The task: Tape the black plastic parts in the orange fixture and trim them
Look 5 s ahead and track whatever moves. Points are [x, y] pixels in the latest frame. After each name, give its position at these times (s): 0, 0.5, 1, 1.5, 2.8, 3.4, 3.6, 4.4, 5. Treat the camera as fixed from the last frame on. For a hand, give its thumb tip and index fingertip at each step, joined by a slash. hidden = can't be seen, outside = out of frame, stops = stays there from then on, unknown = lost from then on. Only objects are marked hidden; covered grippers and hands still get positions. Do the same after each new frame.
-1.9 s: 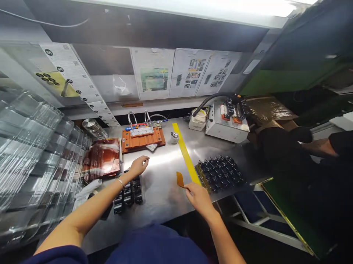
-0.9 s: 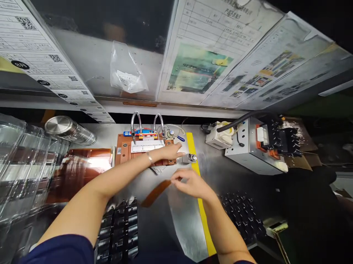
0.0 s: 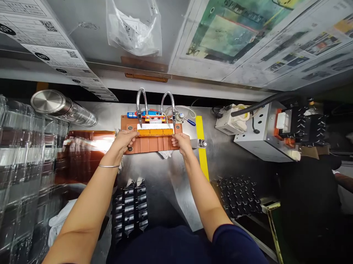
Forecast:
black plastic part: [142, 205] [142, 205] [142, 205] [145, 191] [155, 134] [160, 190] [152, 214] hidden hidden
left hand: [140, 134]/[135, 135] [139, 133]/[133, 135] [136, 135]/[135, 137] [121, 206]/[116, 204] [145, 135]/[138, 127] [137, 226]/[149, 228] outside unknown
right hand: [172, 135]/[174, 137] [172, 134]/[174, 136] [167, 147]/[170, 148] [146, 201]/[147, 191] [181, 126]/[182, 124] [168, 201]/[161, 192] outside [88, 201]/[84, 188] [105, 183]/[102, 184]

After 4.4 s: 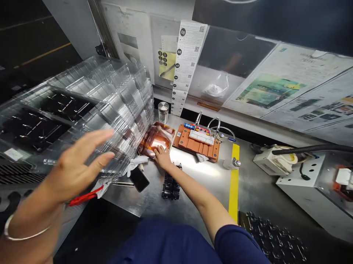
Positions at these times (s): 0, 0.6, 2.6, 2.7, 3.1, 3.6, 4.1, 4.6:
amber tape strip: hidden [154, 151] [215, 162] [219, 165] [225, 177] [226, 166] [207, 142] [204, 137]
left hand: [114, 152]/[115, 132] [147, 150]/[144, 151] [147, 150]/[145, 151] [147, 153]/[144, 153] [230, 144]/[230, 146] [233, 153]/[229, 152] [195, 141]/[193, 141] [192, 136]/[190, 136]
right hand: [153, 158]/[153, 151] [163, 154]/[161, 154] [219, 166]/[217, 167] [223, 170]/[220, 171] [224, 178]/[221, 180] [229, 162]/[225, 163] [219, 149]/[217, 151] [213, 144]/[215, 147]

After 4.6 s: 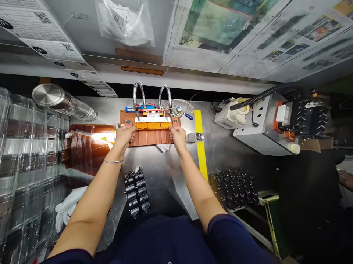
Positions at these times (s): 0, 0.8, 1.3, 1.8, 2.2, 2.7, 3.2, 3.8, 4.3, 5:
black plastic part: [142, 189] [142, 189] [142, 189] [144, 183] [153, 135] [155, 126] [154, 139] [143, 195] [44, 195] hidden
left hand: [137, 128]/[133, 130] [137, 129]/[133, 131] [138, 129]/[134, 131] [129, 141]/[130, 142] [148, 148]/[150, 144] [148, 136]/[151, 133] [146, 146]/[134, 136] [110, 242]/[119, 241] unknown
right hand: [169, 126]/[172, 131] [170, 126]/[172, 130] [171, 127]/[174, 131] [144, 192]/[143, 180] [157, 146]/[151, 140] [191, 115]/[190, 112] [167, 147]/[171, 134] outside/[114, 258] [97, 190]/[92, 174] [90, 195]/[89, 189]

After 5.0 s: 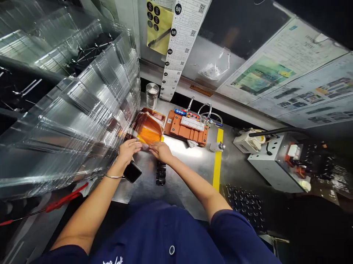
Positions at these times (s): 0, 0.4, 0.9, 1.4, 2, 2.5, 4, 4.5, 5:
amber tape strip: [146, 139] [158, 132] [161, 132] [159, 139] [163, 148] [182, 142] [208, 141] [198, 126] [196, 124]
left hand: [140, 141]/[137, 141] [158, 146]/[157, 140] [156, 142]/[159, 141] [159, 147]/[160, 149] [160, 153]/[161, 155] unknown
right hand: [148, 150]/[147, 147] [154, 142]/[152, 138] [156, 142]/[154, 142] [159, 147]/[157, 149] [162, 152]/[159, 154] [191, 147]/[192, 149] [212, 143]/[209, 144] [206, 134]/[205, 135] [204, 131]/[204, 133]

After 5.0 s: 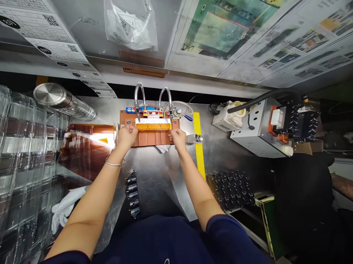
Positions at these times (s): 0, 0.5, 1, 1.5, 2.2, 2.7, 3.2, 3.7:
black plastic part: [133, 194] [133, 194] [133, 194] [136, 185] [153, 128] [155, 128] [152, 127] [152, 150]
left hand: [136, 127]/[134, 131] [136, 127]/[134, 131] [136, 127]/[134, 129] [121, 138]/[123, 139] [150, 135]/[151, 131] [145, 132]/[141, 125] [141, 128]/[132, 125] [142, 158]/[133, 150]
right hand: [170, 130]/[171, 133] [170, 129]/[171, 132] [171, 129]/[174, 134] [137, 191]/[138, 183] [182, 125]/[185, 117] [191, 118]/[193, 120] [189, 113]/[186, 112] [169, 163]/[172, 147]

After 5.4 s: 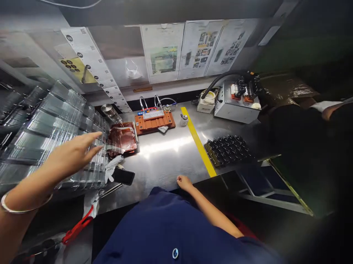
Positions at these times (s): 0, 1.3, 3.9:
flat white stick: [135, 133] [118, 142] [122, 149]
left hand: [101, 146]/[97, 135] [127, 200]/[127, 196] [125, 164]/[124, 163]
right hand: [178, 181]/[176, 182] [127, 151]/[127, 151] unknown

